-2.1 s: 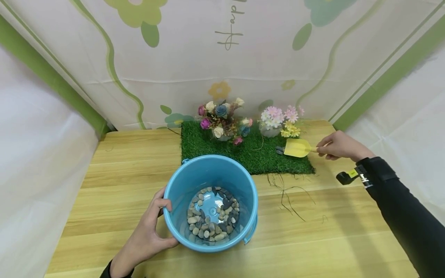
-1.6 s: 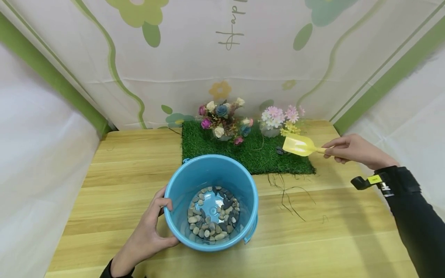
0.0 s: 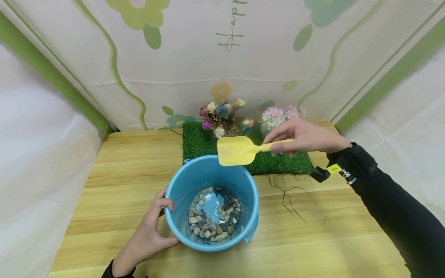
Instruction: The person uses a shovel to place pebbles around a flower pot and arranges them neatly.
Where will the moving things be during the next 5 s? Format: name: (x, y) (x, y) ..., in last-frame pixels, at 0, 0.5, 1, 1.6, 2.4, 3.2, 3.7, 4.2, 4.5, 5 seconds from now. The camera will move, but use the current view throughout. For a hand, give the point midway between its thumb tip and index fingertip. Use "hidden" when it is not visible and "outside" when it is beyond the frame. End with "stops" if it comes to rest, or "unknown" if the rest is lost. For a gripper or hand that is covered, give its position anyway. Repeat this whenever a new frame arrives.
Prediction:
yellow plastic shovel: (243, 151) (225, 165) (214, 177) (211, 183) (213, 193) (209, 197) (207, 199) (206, 199) (206, 199) (202, 205)
right hand: (271, 148) (250, 159) (233, 169) (225, 177) (217, 188) (218, 194) (218, 199) stops

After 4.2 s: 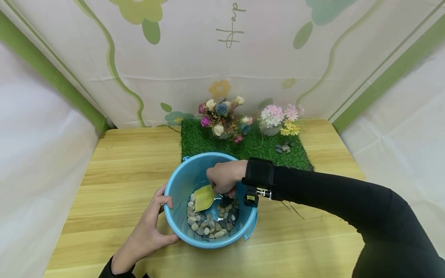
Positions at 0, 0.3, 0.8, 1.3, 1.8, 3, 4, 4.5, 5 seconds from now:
yellow plastic shovel: (205, 197) (205, 197) (202, 202) (201, 204) (202, 207) (203, 207) (250, 146) (273, 144) (288, 148)
round pale gray pebble: (191, 204) (191, 204) (188, 205) (187, 211) (187, 217) (184, 220) (230, 145) (256, 140) (272, 144)
right hand: (217, 196) (217, 196) (217, 198) (216, 201) (217, 202) (223, 191) (275, 148) (296, 149) (308, 153)

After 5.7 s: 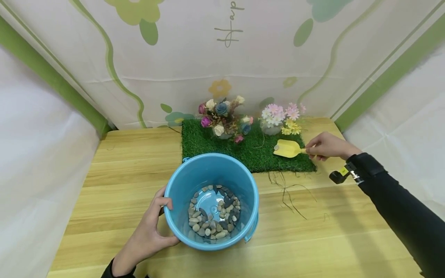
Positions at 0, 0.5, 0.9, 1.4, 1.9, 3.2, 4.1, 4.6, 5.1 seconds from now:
yellow plastic shovel: (291, 149) (293, 148) (288, 140) (261, 142) (224, 166) (207, 201) (203, 204) stops
right hand: (309, 151) (310, 148) (311, 143) (289, 144) (247, 161) (217, 191) (209, 195) (212, 196) (215, 198)

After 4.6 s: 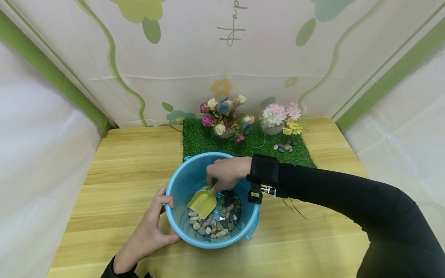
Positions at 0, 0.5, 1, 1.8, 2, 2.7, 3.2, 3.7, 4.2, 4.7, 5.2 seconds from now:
yellow plastic shovel: (204, 202) (204, 204) (203, 206) (203, 209) (203, 209) (205, 213) (208, 213) (208, 209) (210, 204) (217, 195) (232, 171)
oval tan pebble: hidden hidden hidden hidden (192, 220) (193, 222) (194, 223) (191, 218) (192, 212) (198, 201) (211, 173)
right hand: (213, 195) (216, 197) (217, 197) (215, 203) (215, 203) (219, 202) (223, 196) (227, 190) (231, 186) (241, 179) (259, 162)

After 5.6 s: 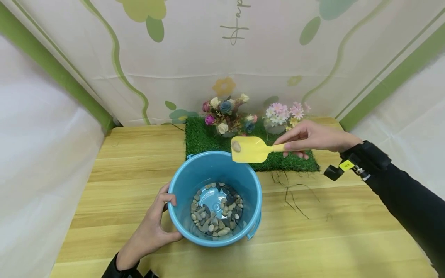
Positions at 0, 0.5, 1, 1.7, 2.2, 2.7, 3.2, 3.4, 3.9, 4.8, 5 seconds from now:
yellow plastic shovel: (255, 150) (275, 148) (290, 149) (295, 152) (294, 149) (286, 145) (268, 140) (253, 145) (221, 170) (212, 186) (211, 189)
oval tan pebble: (236, 146) (259, 142) (277, 143) (280, 146) (276, 148) stops
right hand: (283, 148) (301, 151) (314, 153) (317, 154) (315, 150) (313, 148) (297, 142) (282, 145) (244, 161) (222, 178) (221, 177)

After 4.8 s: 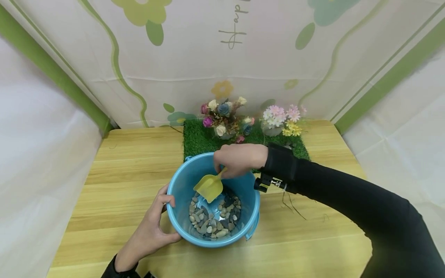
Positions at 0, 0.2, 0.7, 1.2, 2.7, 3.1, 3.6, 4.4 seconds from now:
yellow plastic shovel: (211, 186) (210, 190) (210, 195) (208, 198) (207, 199) (207, 201) (207, 204) (204, 209)
right hand: (221, 179) (220, 178) (219, 182) (218, 187) (218, 192) (217, 194) (218, 196) (217, 199)

